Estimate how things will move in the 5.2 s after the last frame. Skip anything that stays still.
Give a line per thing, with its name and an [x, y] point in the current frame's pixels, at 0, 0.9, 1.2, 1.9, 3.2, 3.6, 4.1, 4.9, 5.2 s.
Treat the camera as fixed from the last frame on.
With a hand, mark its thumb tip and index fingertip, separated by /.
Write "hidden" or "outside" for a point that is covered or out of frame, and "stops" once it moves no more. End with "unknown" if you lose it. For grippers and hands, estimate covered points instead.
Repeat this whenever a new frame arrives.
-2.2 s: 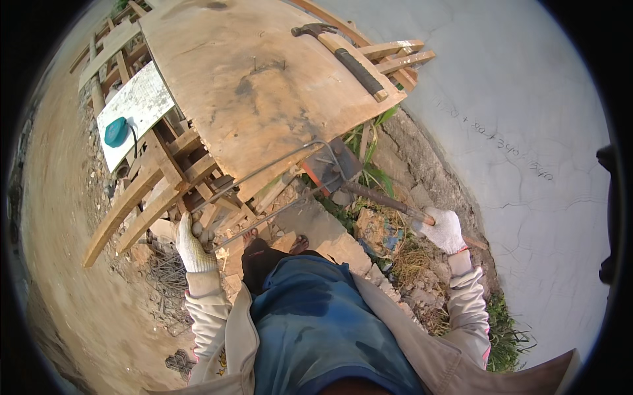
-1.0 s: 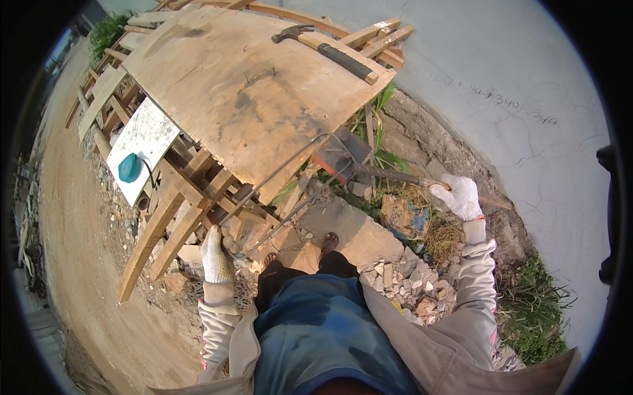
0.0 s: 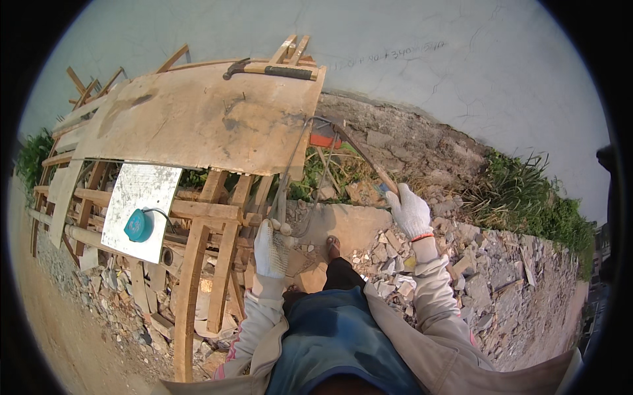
rusty rebar bending wrench: [381, 175] [384, 184] [398, 195] [362, 222] [345, 226] [311, 223] [331, 223] [405, 223] [375, 263]
steel rebar bent into a rectangular stirrup: [300, 178] [297, 175] [297, 175] [301, 178] [300, 181] [298, 180] [307, 177] [317, 280] outside
left hand: [263, 222]/[274, 227] [253, 221]/[263, 225] [256, 217]/[266, 224] [269, 215]/[278, 223] [264, 216]/[275, 223] [268, 216]/[278, 224] [277, 213]/[286, 208] [302, 303]/[305, 302] [283, 366]/[284, 359]
right hand: [391, 194]/[399, 193] [416, 220]/[413, 218] [449, 254]/[447, 267] [384, 307]/[375, 315] [338, 317]/[344, 332] [270, 312]/[277, 323] [308, 325]/[315, 333] [403, 248]/[406, 251] [391, 273]/[396, 271]

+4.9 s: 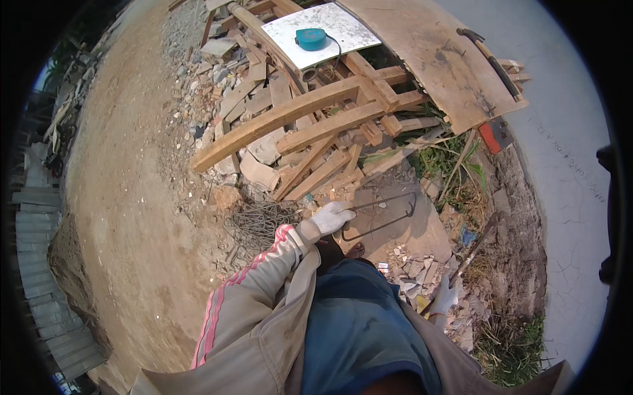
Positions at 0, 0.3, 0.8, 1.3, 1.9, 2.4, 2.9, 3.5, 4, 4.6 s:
rusty rebar bending wrench: [465, 262] [410, 264] [402, 263] hidden hidden [535, 194] [519, 216] [527, 249] [526, 236] [536, 238]
steel rebar bent into a rectangular stirrup: [379, 214] [246, 285] hidden hidden hidden hidden hidden hidden hidden hidden
thin steel rebar rod: [353, 14] [353, 14] [353, 14] [352, 15] [370, 14] [383, 43] [493, 116] [508, 149] [503, 143] [486, 147]
left hand: [351, 215]/[351, 218] [271, 243]/[277, 241] [350, 182]/[353, 179] [389, 51]/[389, 59] [407, 71]/[410, 74] [410, 74]/[410, 78] [510, 198]/[508, 201] [508, 189]/[504, 196] [498, 114]/[492, 104] [474, 98]/[466, 83]
right hand: [444, 275]/[443, 280] [409, 284]/[413, 288] [402, 277]/[406, 280] [414, 265]/[417, 270] [448, 240]/[447, 244] [508, 200]/[503, 200] [511, 234]/[514, 231] [516, 271]/[516, 276] [514, 264]/[514, 270] [527, 262]/[530, 266]

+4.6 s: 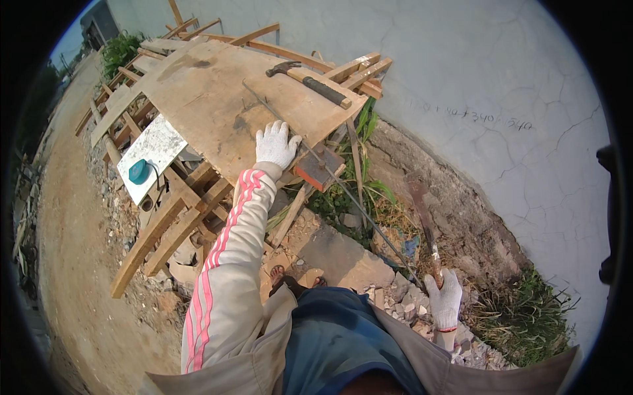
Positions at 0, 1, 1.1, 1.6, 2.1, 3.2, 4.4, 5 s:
rusty rebar bending wrench: [432, 242] [399, 176] [397, 174] [396, 178] [400, 174] [393, 226] [348, 258] [349, 263]
thin steel rebar rod: [334, 178] [331, 175] [330, 174] [335, 181] [331, 175] [290, 211] [285, 194] [276, 200]
left hand: [298, 137]/[286, 127] [303, 140]/[285, 127] [303, 139]/[285, 127] [300, 136]/[286, 124] [421, 284]/[427, 287] [275, 315]/[280, 318] [213, 252]/[220, 252] [213, 252]/[217, 246]
right hand: [430, 274]/[438, 276] [404, 174]/[415, 178] [403, 173]/[414, 177] [403, 179]/[411, 182] [402, 174]/[415, 179] [415, 283]/[424, 289] [344, 323]/[357, 333] [342, 317]/[357, 319]

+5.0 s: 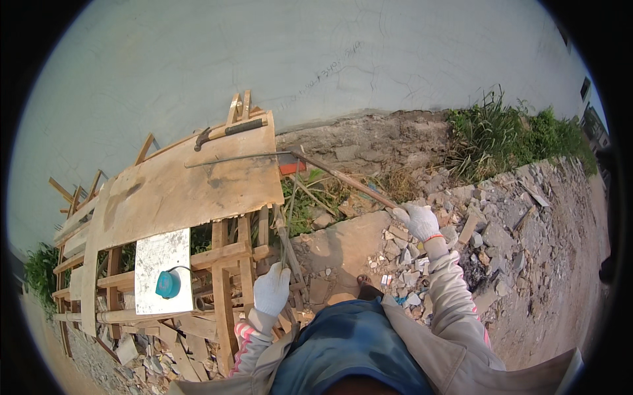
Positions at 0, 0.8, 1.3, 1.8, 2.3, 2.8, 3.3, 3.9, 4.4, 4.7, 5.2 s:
rusty rebar bending wrench: [361, 188] [349, 210] [352, 194] [369, 147] [334, 98] [342, 130] [349, 132] [357, 131] [345, 133] [340, 128] [338, 145]
thin steel rebar rod: [297, 176] [292, 178] [292, 171] [271, 139] [215, 104] [277, 163] [276, 166] [280, 165] [273, 159] [272, 165] [269, 166]
left hand: [287, 270]/[284, 267] [247, 265]/[246, 259] [265, 270]/[261, 266] [265, 249]/[259, 247] [273, 274]/[276, 279] [309, 257]/[307, 261] [287, 258]/[287, 270] [270, 255]/[268, 265] [276, 169]/[268, 168] [271, 171]/[267, 172] [269, 171]/[264, 171]
right hand: [395, 212]/[403, 210] [368, 240]/[379, 243] [390, 234]/[398, 238] [366, 191]/[369, 190] [343, 125]/[335, 122] [372, 152]/[374, 154] [377, 160]/[383, 160] [383, 160]/[389, 160] [373, 163]/[380, 164] [377, 152]/[380, 150] [368, 137]/[374, 128]

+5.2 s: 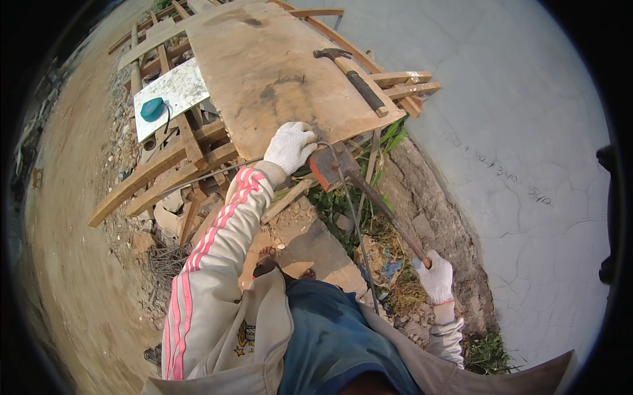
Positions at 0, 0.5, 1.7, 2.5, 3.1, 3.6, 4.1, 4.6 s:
rusty rebar bending wrench: [394, 221] [410, 211] [403, 227] [356, 265] [350, 276] [325, 273] [334, 275] [333, 279]
thin steel rebar rod: [321, 143] [320, 145] [325, 144] [341, 152] [331, 154] stops
left hand: [314, 146]/[314, 140] [312, 147]/[312, 141] [314, 145]/[314, 140] [331, 148]/[329, 145] [270, 227]/[284, 208] [251, 204]/[244, 212] [256, 208]/[256, 212] [252, 206]/[250, 214]
right hand: [416, 259]/[431, 265] [429, 223]/[437, 220] [451, 265]/[455, 262] [336, 336]/[346, 349] [336, 355]/[346, 361] [285, 350]/[293, 360] [298, 352]/[303, 361] [290, 351]/[299, 363]

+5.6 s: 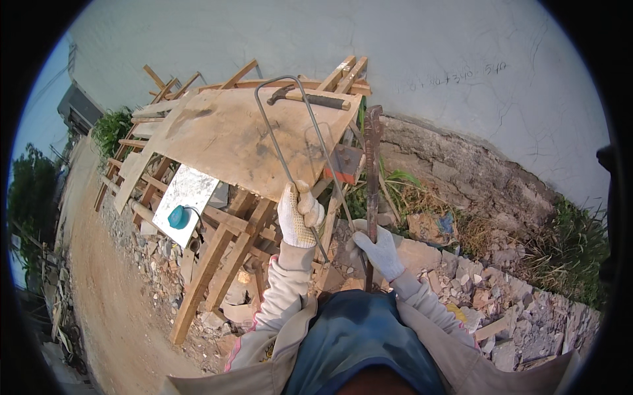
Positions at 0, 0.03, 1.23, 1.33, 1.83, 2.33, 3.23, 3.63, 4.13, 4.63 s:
rusty rebar bending wrench: [372, 197] [374, 199] [360, 146] [354, 143] [393, 145] [423, 169] [415, 157] [415, 173] [430, 200] [427, 210]
thin steel rebar rod: [279, 81] [275, 86] [266, 130] [266, 130] [269, 133] [270, 136] [268, 136] [267, 136] [269, 133] [274, 133]
left hand: [287, 187]/[303, 188] [288, 188]/[304, 188] [303, 152]/[293, 149] [300, 146]/[286, 141] [307, 141]/[283, 131] [304, 142]/[275, 131] [299, 144]/[272, 131] [298, 145]/[270, 133] [302, 141]/[275, 129] [307, 137]/[278, 126]
right hand: [358, 235]/[355, 227] [357, 234]/[354, 227] [367, 172]/[374, 176] [364, 170]/[370, 173] [410, 170]/[417, 166] [437, 172]/[446, 169] [437, 155]/[439, 146] [465, 150]/[470, 144] [491, 214]/[495, 211] [482, 255]/[490, 255]

